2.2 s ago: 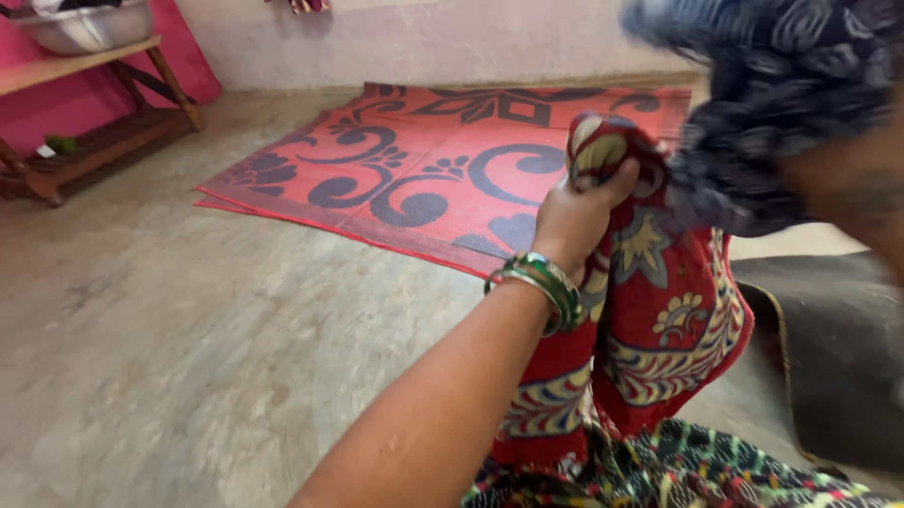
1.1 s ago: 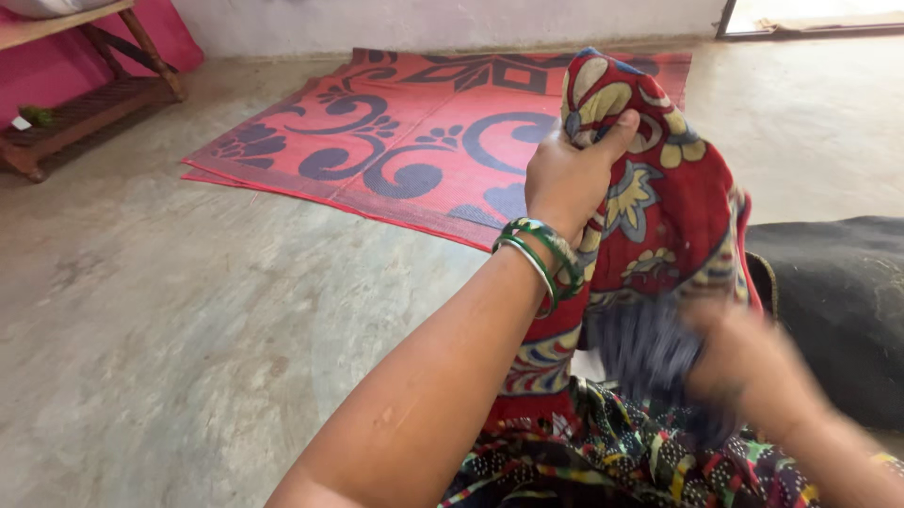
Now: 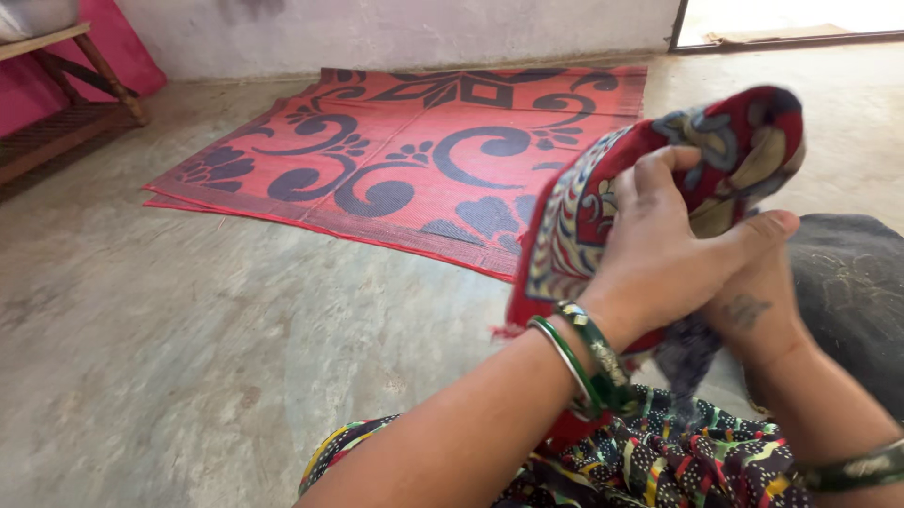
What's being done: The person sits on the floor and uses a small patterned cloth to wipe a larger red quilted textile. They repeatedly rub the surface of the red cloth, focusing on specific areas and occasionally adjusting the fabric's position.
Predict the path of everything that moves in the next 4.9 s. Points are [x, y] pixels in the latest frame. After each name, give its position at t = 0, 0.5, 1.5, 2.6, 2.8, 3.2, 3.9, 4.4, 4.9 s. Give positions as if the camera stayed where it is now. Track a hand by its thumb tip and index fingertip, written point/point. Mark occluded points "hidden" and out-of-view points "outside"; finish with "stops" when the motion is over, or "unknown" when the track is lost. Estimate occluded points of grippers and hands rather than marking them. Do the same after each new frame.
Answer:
red floral quilted textile: [621, 212] [646, 311] [620, 306] [557, 330] [571, 334] [543, 326] [560, 324] [561, 349] [524, 332]
small navy patterned cloth: [688, 353] [739, 219] [682, 362] [640, 376] [637, 360] [610, 373] [614, 386] [604, 348] [605, 364]
left hand: [765, 217]/[673, 157] [648, 234]/[628, 192] [665, 231]/[647, 207] [601, 355]/[584, 284] [557, 372]/[550, 306] [565, 360]/[562, 317] [543, 323]/[545, 313] [551, 346]/[564, 329] [566, 355]/[558, 320]
right hand: [672, 252]/[671, 226] [718, 217]/[710, 202] [667, 318]/[691, 229] [622, 325]/[611, 300] [630, 308]/[625, 296] [599, 332]/[592, 316] [604, 360]/[583, 340] [593, 333]/[599, 294] [614, 343]/[603, 332]

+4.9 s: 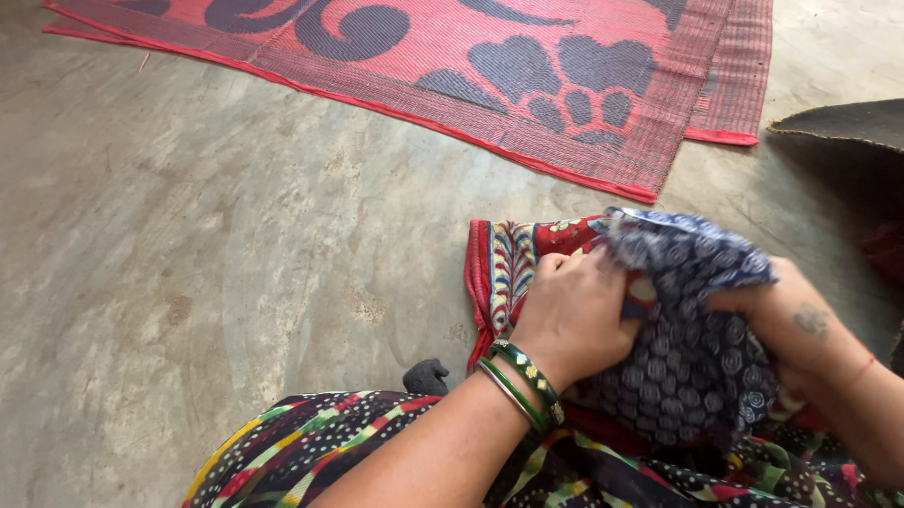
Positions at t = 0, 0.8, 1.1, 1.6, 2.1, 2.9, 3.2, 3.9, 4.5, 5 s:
red floral quilted textile: [565, 268] [635, 319] [627, 320] [624, 316] [625, 310] [626, 287] [621, 271] [644, 307] [643, 309] [637, 312]
small navy patterned cloth: [685, 325] [747, 295] [714, 331] [719, 336] [765, 311] [751, 275] [740, 338] [810, 306] [776, 301] [772, 305]
left hand: [632, 315]/[627, 256] [635, 287]/[646, 254] [630, 291]/[658, 262] [639, 299]/[660, 261] [589, 271]/[637, 227] [615, 286]/[664, 239] [623, 306]/[696, 278] [622, 308]/[685, 295] [620, 300]/[659, 282] [607, 291]/[635, 261]
right hand: [710, 296]/[690, 273] [734, 250]/[776, 199] [707, 295]/[704, 244] [714, 298]/[706, 234] [778, 238]/[789, 224] [719, 268]/[776, 171] [748, 290]/[739, 242] [811, 264]/[820, 217] [765, 285]/[762, 216] [759, 281]/[758, 214]

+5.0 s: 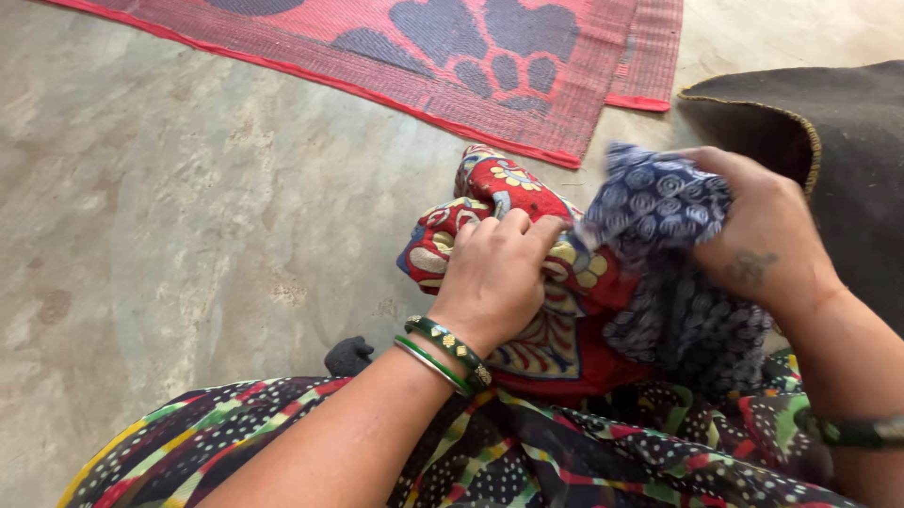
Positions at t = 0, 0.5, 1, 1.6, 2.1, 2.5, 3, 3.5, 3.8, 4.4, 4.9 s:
red floral quilted textile: [558, 275] [540, 272] [681, 221] [618, 185] [631, 152] [600, 168] [637, 207] [631, 215] [616, 167] [641, 197] [583, 172]
small navy patterned cloth: [678, 261] [645, 294] [622, 293] [673, 252] [675, 302] [642, 271] [607, 321] [585, 343] [626, 235] [589, 283] [643, 224]
left hand: [530, 256]/[555, 225] [523, 230]/[544, 194] [541, 265]/[546, 250] [568, 263]/[546, 185] [569, 242]/[554, 178] [541, 213]/[539, 191] [526, 208]/[519, 180] [526, 208]/[516, 188] [545, 223]/[533, 193] stops
right hand: [667, 239]/[666, 174] [643, 223]/[651, 209] [604, 288]/[616, 213] [687, 223]/[657, 213] [690, 276]/[674, 264] [671, 213]/[659, 177] [602, 308]/[586, 273] [585, 327]/[575, 300] [610, 239]/[604, 219] [578, 311]/[564, 282] [644, 207]/[637, 186]

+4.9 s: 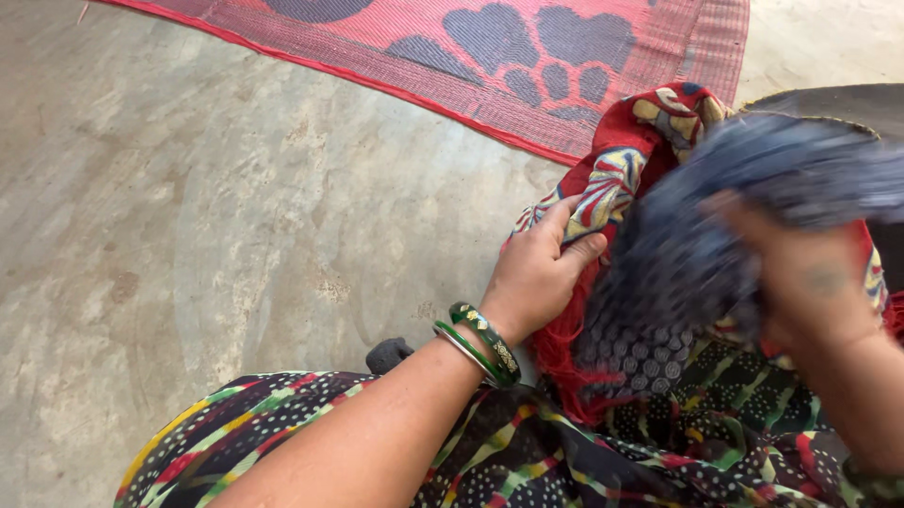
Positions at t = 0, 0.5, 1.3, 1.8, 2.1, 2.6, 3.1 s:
red floral quilted textile: [643, 183] [632, 180] [714, 252] [720, 248] [705, 201] [681, 230] [643, 234]
small navy patterned cloth: [706, 240] [703, 245] [577, 390] [581, 366] [643, 324] [642, 346] [660, 336]
left hand: [599, 239]/[586, 202] [607, 241]/[594, 201] [592, 228]/[581, 194] [592, 232]/[580, 192] [584, 264]/[609, 227] [524, 311]/[579, 314] [602, 356]/[590, 234]
right hand: [708, 222]/[701, 200] [718, 207]/[717, 181] [601, 386]/[577, 339] [586, 389]/[565, 338] [665, 255]/[686, 192] [692, 252]/[741, 168] [684, 267]/[664, 222]

